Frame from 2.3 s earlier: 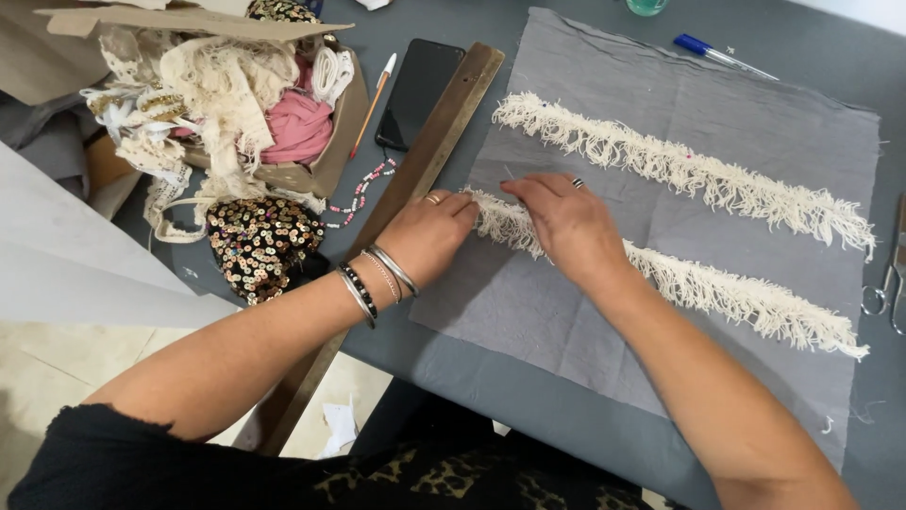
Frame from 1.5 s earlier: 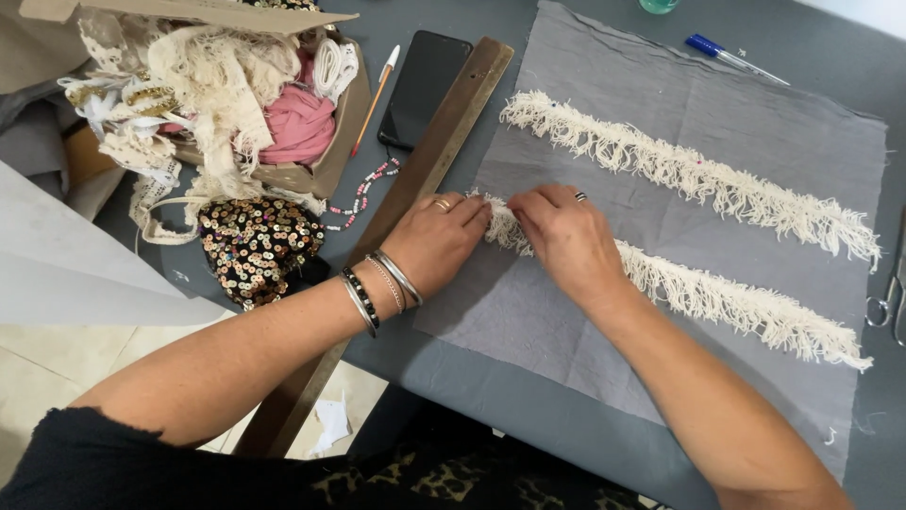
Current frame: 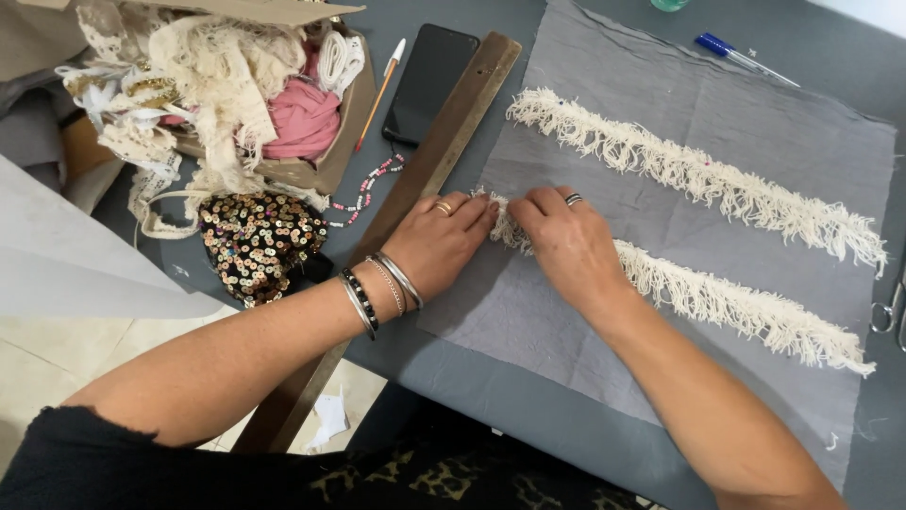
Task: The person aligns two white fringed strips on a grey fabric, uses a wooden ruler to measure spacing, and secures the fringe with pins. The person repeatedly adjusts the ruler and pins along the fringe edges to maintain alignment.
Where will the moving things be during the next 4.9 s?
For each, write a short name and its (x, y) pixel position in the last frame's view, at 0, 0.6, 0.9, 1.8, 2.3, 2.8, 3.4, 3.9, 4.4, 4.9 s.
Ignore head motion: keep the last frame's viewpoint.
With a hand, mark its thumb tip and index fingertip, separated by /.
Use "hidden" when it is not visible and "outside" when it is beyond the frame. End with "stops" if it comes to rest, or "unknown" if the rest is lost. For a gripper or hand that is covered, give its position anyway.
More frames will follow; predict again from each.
long wooden ruler: (392, 227) (392, 227) (392, 227) (392, 227) (392, 227) (392, 227) (392, 227) (397, 233) (419, 170) (878, 153)
white fringed strip: (668, 283) (675, 283) (674, 282) (677, 286) (684, 288) (702, 291) stops
left hand: (475, 235)/(497, 210) (471, 239)/(497, 211) (471, 236)/(494, 210) (470, 237)/(492, 218) (475, 233)/(489, 219) (502, 269)/(501, 208) (474, 142)/(450, 84) (410, 271)/(385, 204) (382, 151)/(373, 102) outside
right hand: (525, 211)/(519, 214) (526, 211)/(522, 210) (520, 214)/(515, 210) (513, 214)/(506, 200) (605, 258)/(599, 237) (578, 327)/(592, 251) (596, 323)/(608, 275) (606, 321)/(612, 290) (642, 488)/(653, 371) outside

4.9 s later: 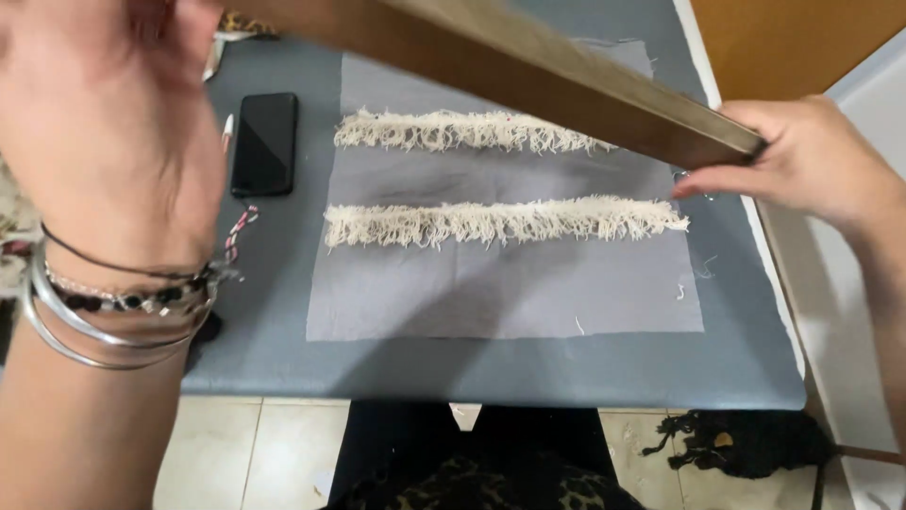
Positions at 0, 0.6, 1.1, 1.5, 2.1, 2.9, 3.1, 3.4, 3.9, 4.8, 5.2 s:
long wooden ruler: (453, 50) (541, 147) (523, 147) (588, 117) (724, 381) (709, 434) (669, 423) (678, 404) (682, 408) (683, 420) (683, 418)
white fringed strip: (504, 221) (504, 221) (504, 221) (504, 221) (504, 221) (442, 226) (446, 234) (419, 222) stops
left hand: outside (347, 116)/(345, 121) (358, 171)/(350, 138) (412, 133)/(393, 126) (661, 152)/(678, 157) (532, 193)/(522, 192) (552, 203)/(567, 170) (653, 251)/(655, 178) (653, 249)/(649, 179) stops
right hand: (677, 193)/(704, 167) (659, 177)/(666, 132) (655, 164)/(652, 137) (707, 120)/(732, 106) (744, 469)/(731, 454) (725, 479)/(714, 475) (689, 457)/(678, 467) (682, 454)/(665, 462) (686, 461)/(671, 461) stops

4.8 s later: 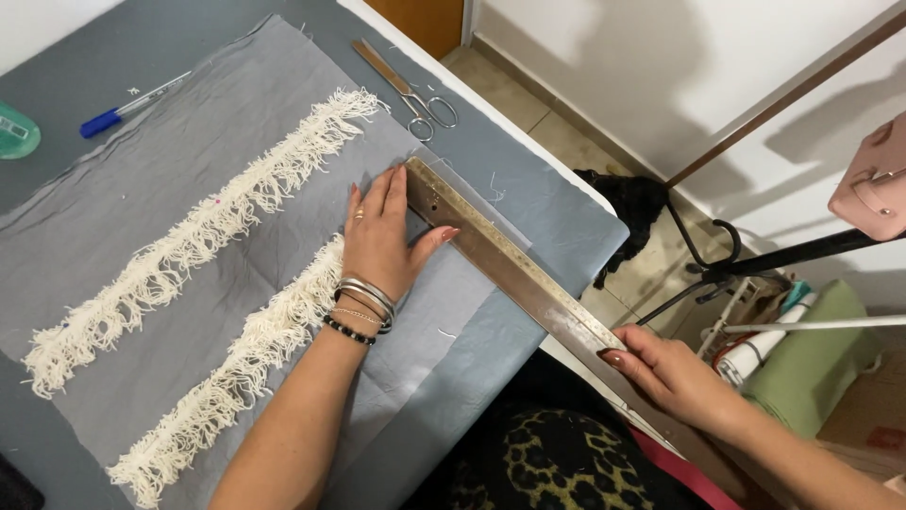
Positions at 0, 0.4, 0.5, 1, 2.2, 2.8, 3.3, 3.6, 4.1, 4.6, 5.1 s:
long wooden ruler: (587, 337) (586, 336) (586, 336) (581, 328) (580, 272) (679, 159) (682, 155) (684, 155) (686, 153) (687, 154) (679, 166)
left hand: (455, 230)/(400, 166) (457, 230)/(398, 165) (456, 230)/(398, 165) (449, 226)/(392, 168) (432, 226)/(370, 154) (376, 182)/(295, 115) (380, 188)/(296, 113) (383, 190)/(294, 110) (382, 191)/(289, 110) stops
right hand: (614, 357)/(604, 354) (613, 356)/(607, 354) (613, 355)/(607, 355) (609, 347)/(604, 356) (660, 300)/(647, 295) (695, 157)/(697, 140) (696, 152)/(698, 136) (695, 150)/(695, 136) (696, 149)/(698, 132) (695, 147)/(694, 128) (688, 160)/(688, 147)

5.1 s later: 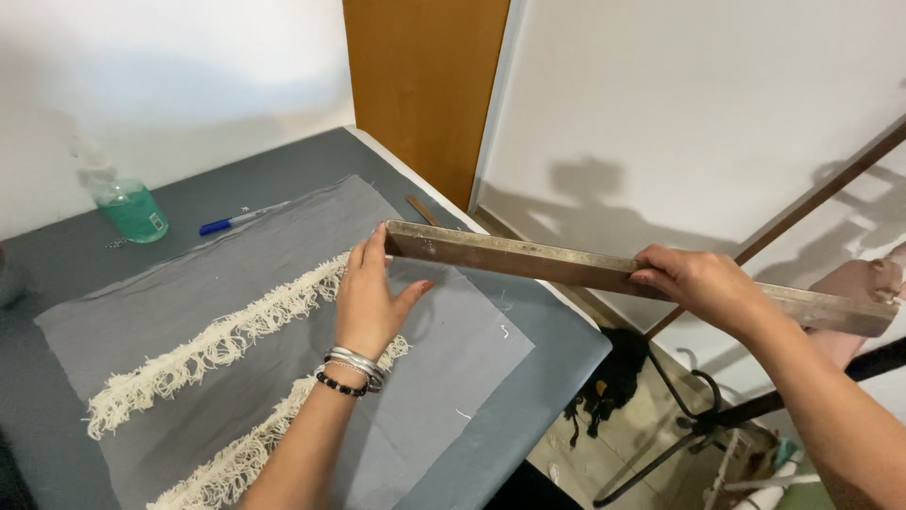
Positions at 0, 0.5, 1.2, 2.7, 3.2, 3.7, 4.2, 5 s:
long wooden ruler: (631, 276) (602, 364) (597, 390) (572, 432) (574, 432) (560, 413) (535, 399) (548, 409)
white fringed strip: (252, 445) (252, 445) (252, 445) (252, 445) (252, 445) (252, 445) (294, 420) (316, 401)
left hand: (431, 283)/(380, 223) (455, 305)/(419, 245) (525, 370)/(534, 321) (536, 402)/(522, 360) (535, 407)/(518, 360) (536, 417)/(518, 374) (530, 405)/(513, 380) (539, 405)/(522, 373)
right hand: (639, 278)/(639, 271) (640, 393)/(645, 387) (629, 422)/(631, 418) (612, 470)/(618, 482) (616, 471)/(620, 488) (630, 476)/(630, 484) (355, 368)/(343, 371) (425, 276)/(419, 265)

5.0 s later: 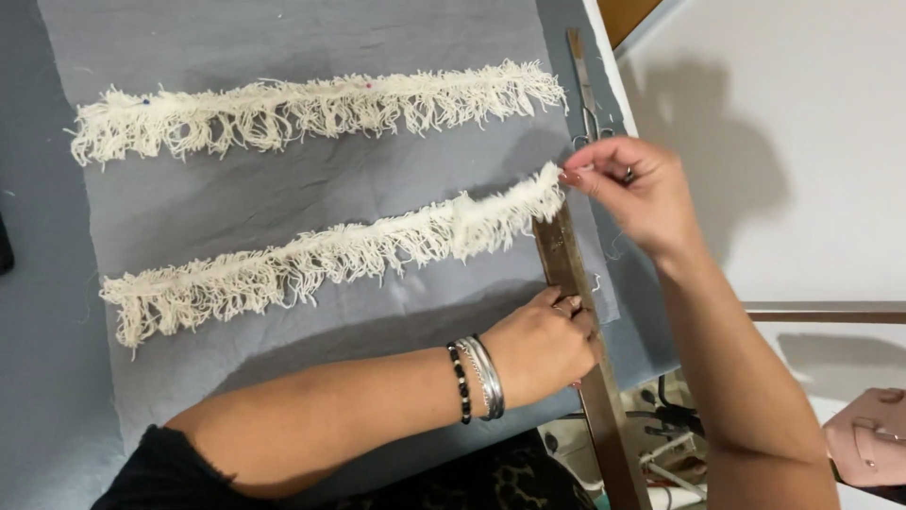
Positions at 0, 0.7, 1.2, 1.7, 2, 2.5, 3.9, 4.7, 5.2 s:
long wooden ruler: (597, 397) (607, 397) (602, 389) (602, 397) (602, 398) (675, 398) (418, 85) stops
white fringed strip: (351, 251) (360, 251) (363, 251) (363, 251) (363, 251) (359, 250) (382, 248) (396, 250) (393, 269)
left hand: (586, 382)/(588, 341) (578, 383)/(582, 354) (576, 351)/(570, 359) (577, 372)/(577, 357) (585, 339)/(578, 339) (532, 238)/(514, 218) (398, 211)/(393, 195) (203, 394)/(133, 304) (198, 406)/(130, 321)
right hand: (561, 180)/(563, 161) (588, 178)/(595, 163) (647, 344)/(656, 356) (615, 435)/(597, 446) (619, 433)/(597, 443) (699, 461)/(692, 437) (564, 189)/(564, 172) (621, 245)/(606, 235) (615, 219)/(608, 209)

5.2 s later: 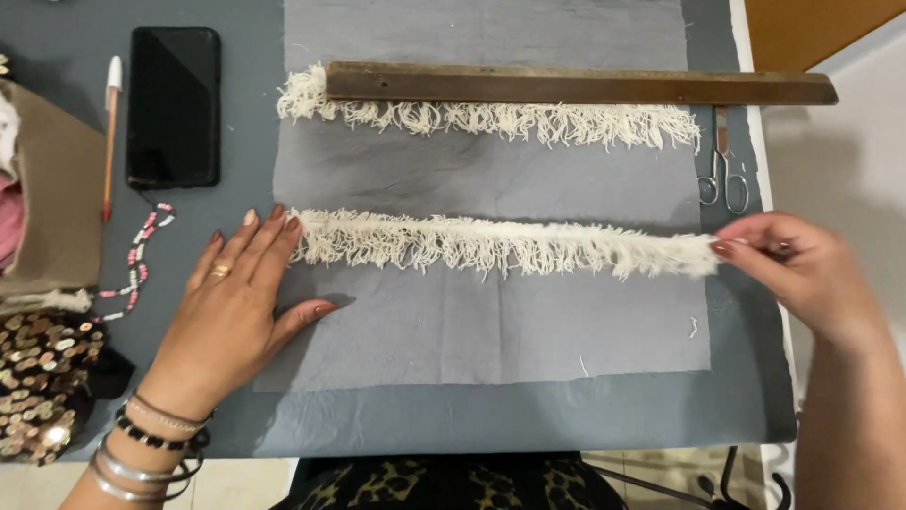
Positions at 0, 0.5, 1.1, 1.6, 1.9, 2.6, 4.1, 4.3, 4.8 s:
white fringed strip: (498, 246) (482, 244) (474, 242) (457, 235) (457, 236) (471, 235) (478, 237) (476, 236) (470, 236)
left hand: (323, 310)/(296, 227) (312, 302)/(294, 225) (429, 269)/(458, 239) (572, 230)/(565, 215) (572, 225)/(565, 215) (632, 340)/(641, 253) (482, 335)/(475, 241) (479, 333)/(472, 244) (433, 364)/(423, 259)
right hand: (729, 252)/(722, 241) (698, 225)/(698, 216) (690, 221)/(689, 209) (678, 229)/(690, 222) (679, 228)/(694, 225) (696, 223)/(703, 220) (506, 295)/(499, 238) (495, 293)/(494, 231) (465, 321)/(455, 236)

